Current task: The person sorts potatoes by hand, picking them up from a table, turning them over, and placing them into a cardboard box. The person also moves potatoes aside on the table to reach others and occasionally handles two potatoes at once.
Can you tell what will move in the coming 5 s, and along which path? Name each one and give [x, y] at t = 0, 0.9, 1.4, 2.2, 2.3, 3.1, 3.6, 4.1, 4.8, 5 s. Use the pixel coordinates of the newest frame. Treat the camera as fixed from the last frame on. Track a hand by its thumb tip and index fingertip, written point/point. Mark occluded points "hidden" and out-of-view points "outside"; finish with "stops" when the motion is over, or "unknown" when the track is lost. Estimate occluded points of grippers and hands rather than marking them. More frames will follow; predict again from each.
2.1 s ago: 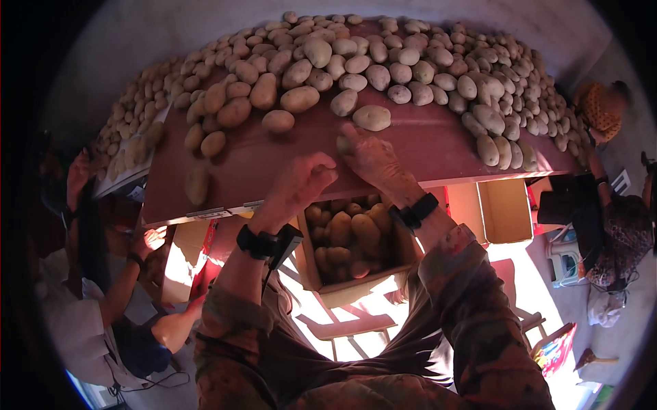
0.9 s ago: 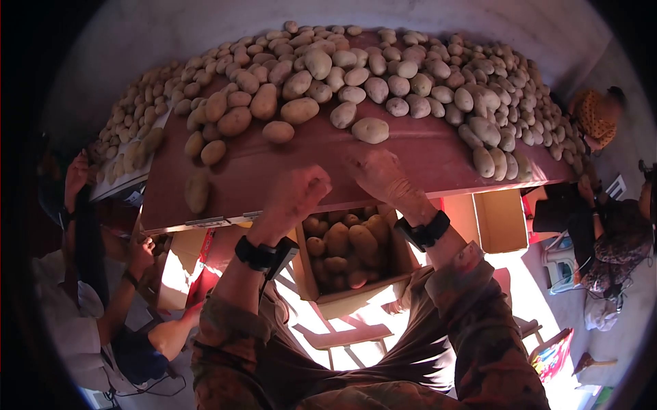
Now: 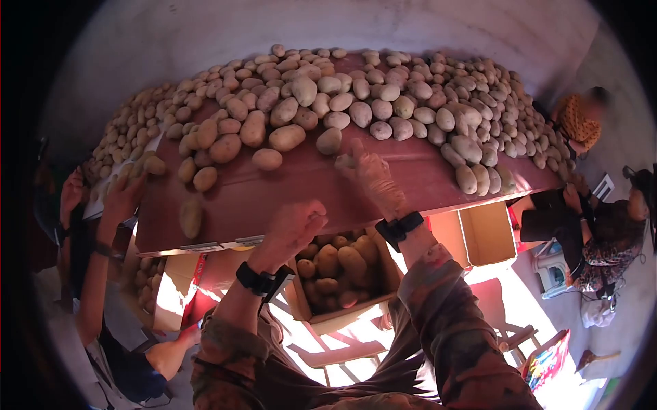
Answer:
pale oval potato: [346, 164] [337, 241] [333, 239] hidden hidden hidden hidden hidden hidden hidden
large pale potato: [304, 90] [304, 90] [304, 90] [304, 90] [304, 90] [304, 90] [289, 89] [291, 91] [316, 111] [320, 122]
left hand: [321, 218]/[320, 216] [320, 214]/[318, 211] [331, 215]/[327, 211] [329, 217]/[325, 208] [330, 219]/[327, 210] [322, 230]/[320, 221] [322, 229]/[317, 220] [331, 226]/[327, 216] [317, 219]/[316, 202] [318, 228]/[319, 211]
right hand: [345, 168]/[353, 149] [340, 261]/[342, 258] [341, 251]/[340, 249] [389, 210]/[383, 197] [400, 190]/[393, 175] [305, 85]/[313, 70] [288, 100]/[292, 79] [297, 103]/[296, 93] [314, 122]/[309, 104] [317, 140]/[316, 122]

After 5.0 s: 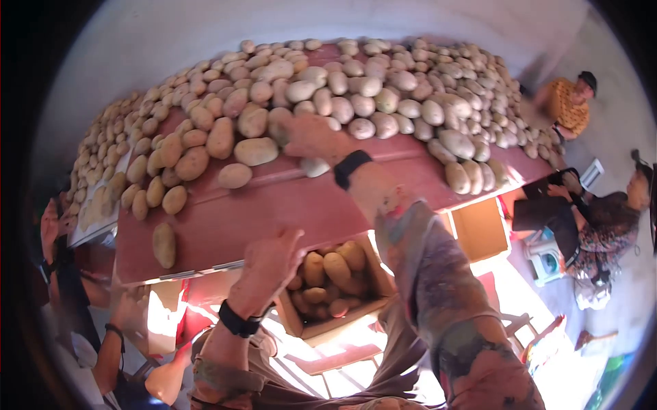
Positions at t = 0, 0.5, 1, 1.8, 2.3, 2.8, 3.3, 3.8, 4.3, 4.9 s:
large pale potato: [293, 125] [309, 156] [327, 190] [328, 200] [310, 201] [293, 203] [299, 219] [302, 304] [303, 317] hidden
tapered greyish potato: hidden hidden hidden hidden hidden [310, 219] [287, 197] [293, 195] stops
left hand: [298, 251]/[297, 233] [317, 254]/[321, 233] [326, 258]/[326, 233] [326, 240]/[321, 207] [326, 246]/[310, 194] [317, 252]/[307, 215] [306, 237]/[297, 202] [310, 318]/[307, 291] [309, 326]/[307, 306] [321, 306]/[319, 288]
right hand: [290, 147]/[287, 126] [316, 156]/[316, 125] [335, 189]/[335, 170] [341, 226]/[336, 194] [314, 229]/[316, 220] [320, 240]/[319, 203] [321, 218]/[311, 203] [321, 216]/[317, 203] [323, 220]/[319, 209] [323, 229]/[318, 220]

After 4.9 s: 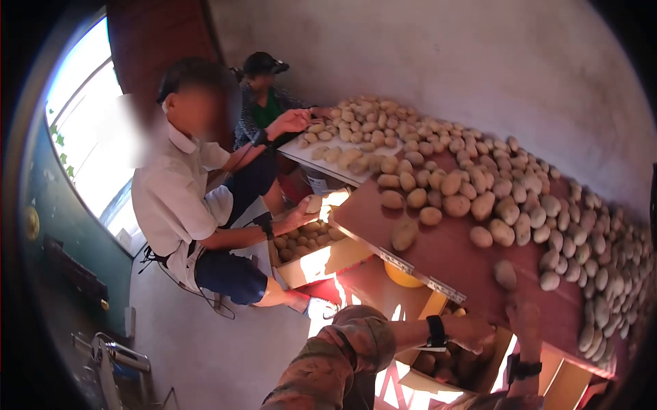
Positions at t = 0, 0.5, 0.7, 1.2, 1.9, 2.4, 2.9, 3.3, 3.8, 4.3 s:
tapered greyish potato: [505, 274] [504, 272] [503, 272] [503, 274] [456, 350] [453, 336] hidden hidden hidden hidden
left hand: [473, 350]/[480, 340] [492, 298]/[494, 286] [490, 283]/[494, 265] [504, 283]/[500, 265] [470, 353]/[462, 346] [451, 341]/[455, 326] [463, 348]/[464, 339] [499, 329]/[500, 319] stops
right hand: [511, 308]/[512, 300] [510, 286]/[515, 274] [501, 274]/[508, 255] [496, 286]/[508, 262] [528, 285]/[522, 283] [525, 292]/[522, 292] [520, 293]/[520, 292] [510, 292]/[512, 288] [527, 285]/[533, 277] [542, 282]/[554, 269]

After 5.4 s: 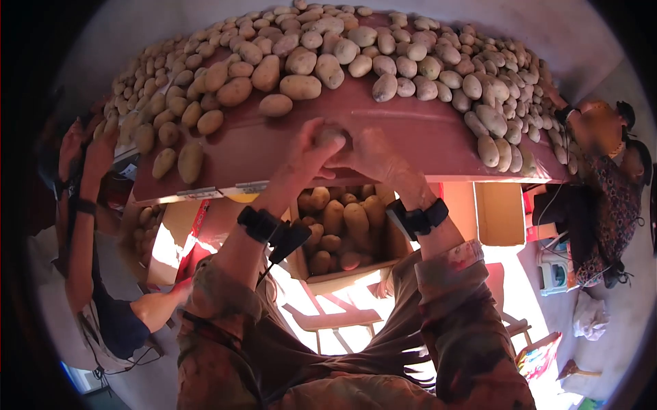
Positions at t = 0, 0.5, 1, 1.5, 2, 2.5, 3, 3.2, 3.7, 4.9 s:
pale egg-shaped potato: [331, 138] [333, 163] [341, 195] [340, 207] hidden hidden hidden hidden hidden hidden
left hand: [339, 137]/[328, 123] [337, 155]/[333, 156] [327, 156]/[325, 150] [339, 160]/[338, 156] [338, 166]/[337, 164] [323, 136]/[331, 136] [309, 105]/[319, 104] [313, 101]/[323, 103] [332, 90]/[338, 90] [282, 120]/[282, 101]
right hand: [327, 158]/[330, 129] [323, 185]/[316, 151] [343, 217]/[341, 202] [350, 212]/[347, 204] [349, 210]/[346, 203] [337, 199]/[333, 188] [342, 206]/[340, 192] [343, 207]/[344, 193] [343, 202]/[338, 192] [337, 205]/[337, 202]

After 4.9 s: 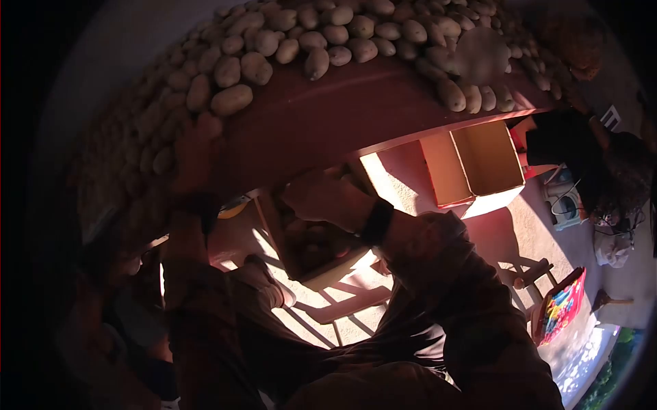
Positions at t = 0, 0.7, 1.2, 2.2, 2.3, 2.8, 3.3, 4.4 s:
smooth tan oval potato: [208, 127] [270, 208] [297, 224] hidden hidden hidden hidden hidden
left hand: [219, 137]/[213, 119] [272, 217]/[276, 196] [298, 238]/[301, 214] [312, 227]/[315, 211] [302, 212]/[307, 202] [269, 169]/[275, 161] [262, 168]/[270, 156] [277, 165]/[277, 156]
right hand: [294, 203]/[294, 199] [312, 193]/[309, 183] [316, 197]/[304, 181] [293, 184]/[294, 174] [301, 180]/[297, 170] [304, 175]/[294, 172] [325, 192]/[313, 190] [286, 20]/[289, 3]

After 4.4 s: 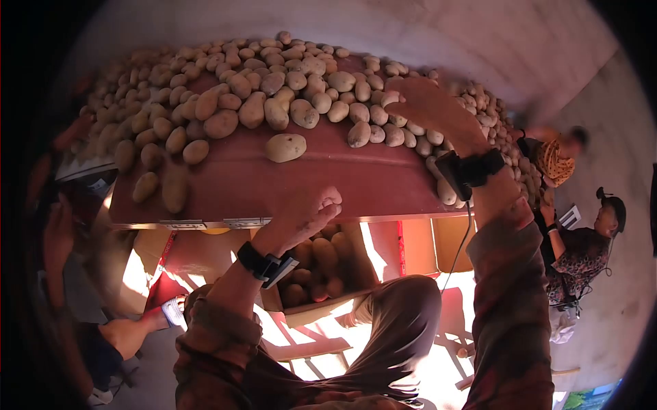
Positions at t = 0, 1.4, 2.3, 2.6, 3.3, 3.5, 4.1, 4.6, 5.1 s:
narrow pinkish potato: [358, 134] [344, 156] [347, 233] hidden hidden hidden hidden hidden hidden
left hand: [337, 209]/[335, 202] [338, 221]/[336, 216] [326, 209]/[325, 203] [328, 212]/[327, 205] [340, 222]/[338, 216] [339, 223]/[337, 215] [320, 224]/[321, 211] [315, 222]/[313, 211] [317, 220]/[315, 209]
right hand: [390, 109]/[392, 93] [344, 168]/[344, 153] [361, 242]/[352, 231] [360, 261]/[346, 252] [373, 215]/[368, 204] [381, 190]/[376, 185] [380, 152]/[381, 129] [374, 144]/[381, 129] [361, 141]/[374, 130]

